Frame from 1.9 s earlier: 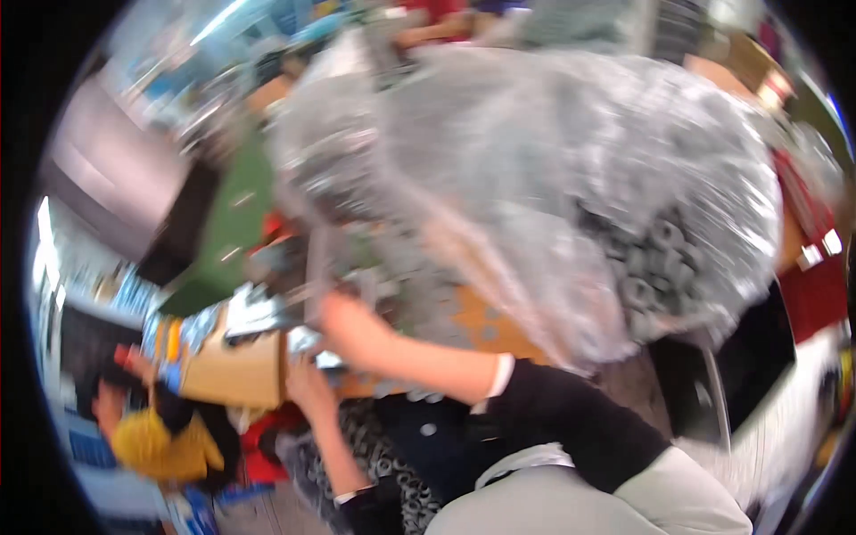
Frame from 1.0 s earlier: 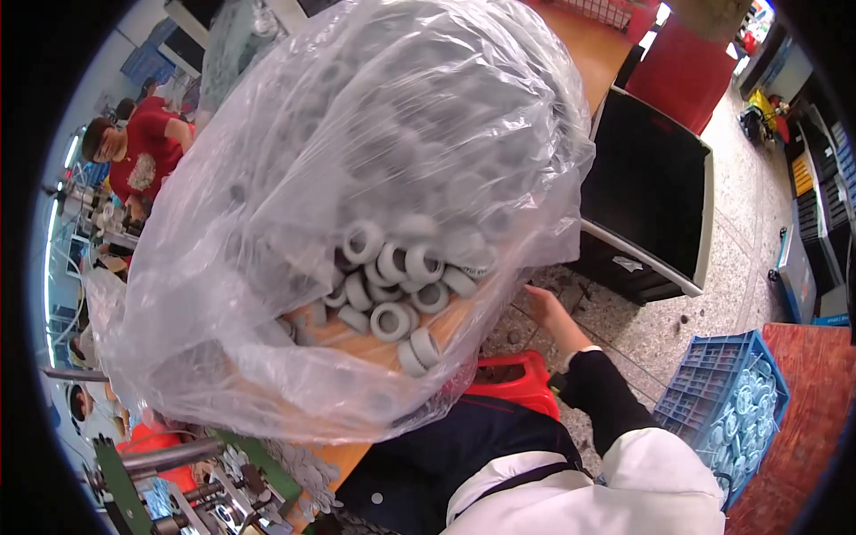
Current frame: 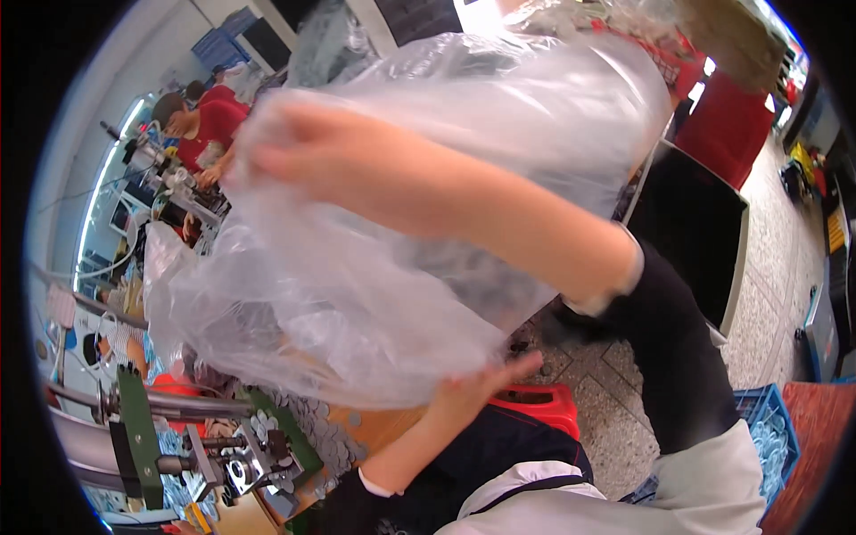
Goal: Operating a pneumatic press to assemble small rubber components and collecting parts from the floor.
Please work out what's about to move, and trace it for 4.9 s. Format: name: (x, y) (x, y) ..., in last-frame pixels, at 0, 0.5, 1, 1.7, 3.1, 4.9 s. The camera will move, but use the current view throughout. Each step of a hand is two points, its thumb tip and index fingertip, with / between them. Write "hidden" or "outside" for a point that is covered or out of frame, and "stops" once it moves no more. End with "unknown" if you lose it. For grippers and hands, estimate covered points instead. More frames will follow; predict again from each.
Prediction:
large clear plastic bag of grey rubber rings: (401, 234) (430, 214) (421, 234) (426, 253) (414, 169) (414, 169)
left hand: (499, 370)/(512, 350) (375, 325)/(358, 291) (373, 320)/(360, 288) (375, 401)/(369, 377) (467, 448)/(455, 422) unknown
right hand: (269, 169)/(261, 173) (448, 263)/(446, 202) (523, 288)/(517, 255) (556, 269)/(565, 231) (712, 384)/(720, 373) (697, 437)/(695, 438)

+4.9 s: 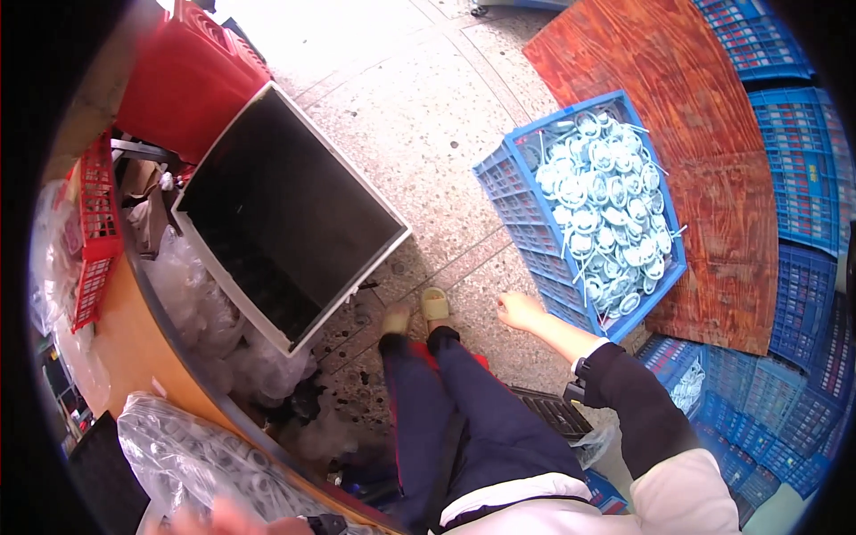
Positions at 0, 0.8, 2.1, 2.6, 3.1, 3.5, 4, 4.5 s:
right hand: (494, 317)/(496, 307) (445, 259)/(436, 253) (372, 320)/(358, 329) (369, 314)/(363, 316) (362, 309)/(352, 314) (367, 302)/(362, 305) stops

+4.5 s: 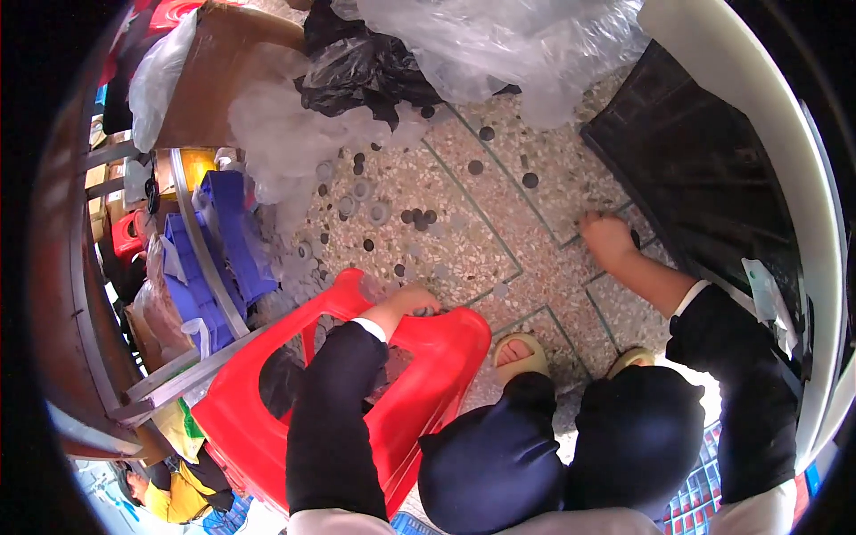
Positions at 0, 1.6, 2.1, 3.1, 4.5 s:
first handful of grey rubber rings: (362, 203) (362, 203) (362, 203) (338, 192) (503, 192)
grey rubber ring: hidden hidden (581, 230) (579, 229) (546, 186)
left hand: (432, 318)/(430, 312) (405, 297)/(406, 282) (385, 231)/(363, 203) (351, 191)/(338, 179) (505, 204)/(499, 177)
right hand: (592, 233)/(588, 222) (592, 232)/(584, 217) (593, 246)/(582, 216) (588, 244)/(578, 213) (539, 197)/(539, 172)

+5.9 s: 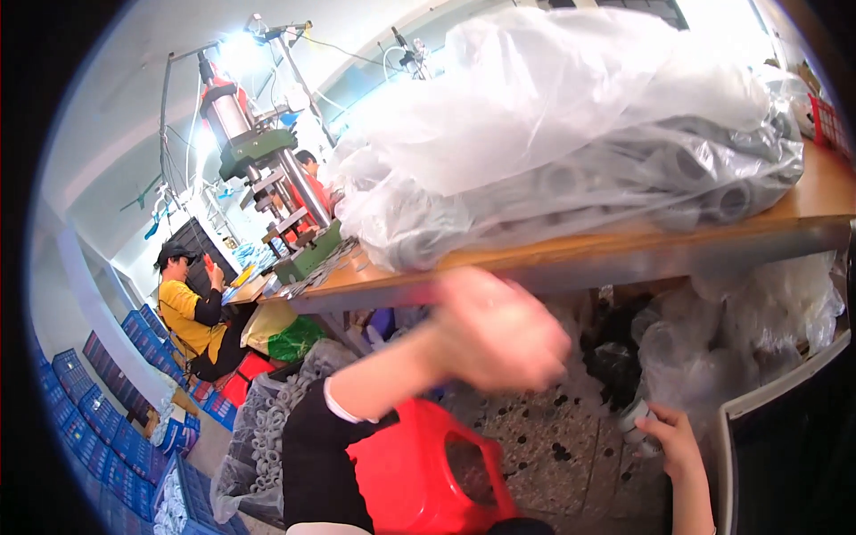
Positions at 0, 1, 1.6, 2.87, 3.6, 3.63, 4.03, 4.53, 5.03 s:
second handful of grey rubber rings: hidden hidden hidden hidden hidden hidden (497, 406) (493, 412) (606, 443)
left hand: (530, 331)/(535, 332) (369, 155)/(327, 136) (569, 453)/(586, 443) (549, 404)/(551, 382) (551, 409)/(558, 395) (550, 412)/(556, 397) (495, 408)/(491, 398) (499, 410)/(495, 400) (587, 448)/(611, 439)
right hand: (641, 422)/(638, 410) (667, 405)/(608, 383) (675, 464)/(665, 447) (658, 439)/(653, 443) (636, 443)/(632, 446) (634, 442)/(630, 446) (635, 442)/(631, 445) (632, 441)/(628, 446) (631, 423)/(613, 439)

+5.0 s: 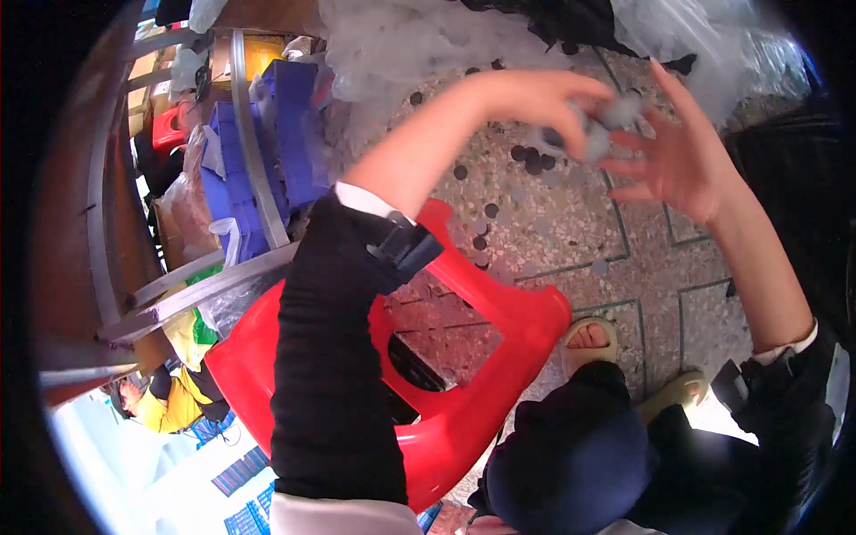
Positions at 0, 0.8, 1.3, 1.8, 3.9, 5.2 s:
second handful of grey rubber rings: (605, 124) (733, 141) (719, 161) (734, 199) hidden hidden
left hand: (574, 154)/(604, 110) (742, 104)/(715, 75) (695, 168)/(652, 96) (442, 327)/(444, 315) (123, 443)/(128, 430) (83, 354)/(91, 349)
right hand: (657, 75)/(617, 114) (750, 97)/(711, 82) (715, 116)/(716, 118) (730, 160)/(730, 157) unknown

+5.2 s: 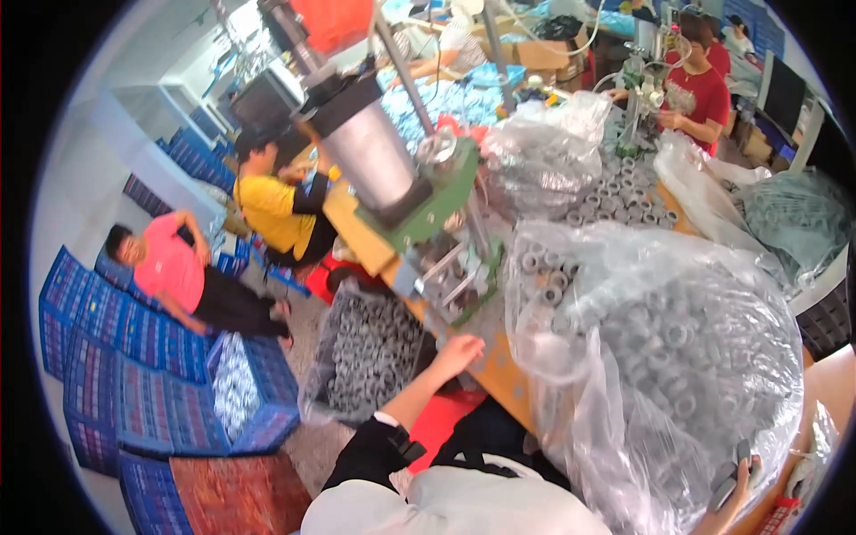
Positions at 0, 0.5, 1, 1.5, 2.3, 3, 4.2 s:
second handful of grey rubber rings: (733, 477) (676, 438) (594, 286) hidden hidden hidden hidden
grey rubber ring: hidden hidden hidden (485, 346) (344, 354) hidden hidden
left hand: (482, 345)/(483, 347) (500, 362)/(505, 357) (465, 369)/(467, 365) (465, 359)/(468, 338) (349, 357)/(345, 350) (236, 434)/(241, 436) (277, 469)/(280, 464)
right hand: (746, 469)/(754, 457) (675, 423)/(706, 415) (581, 276)/(606, 278) (484, 343)/(488, 325) (444, 359)/(440, 343) (537, 412)/(538, 401) (497, 405)/(493, 396)

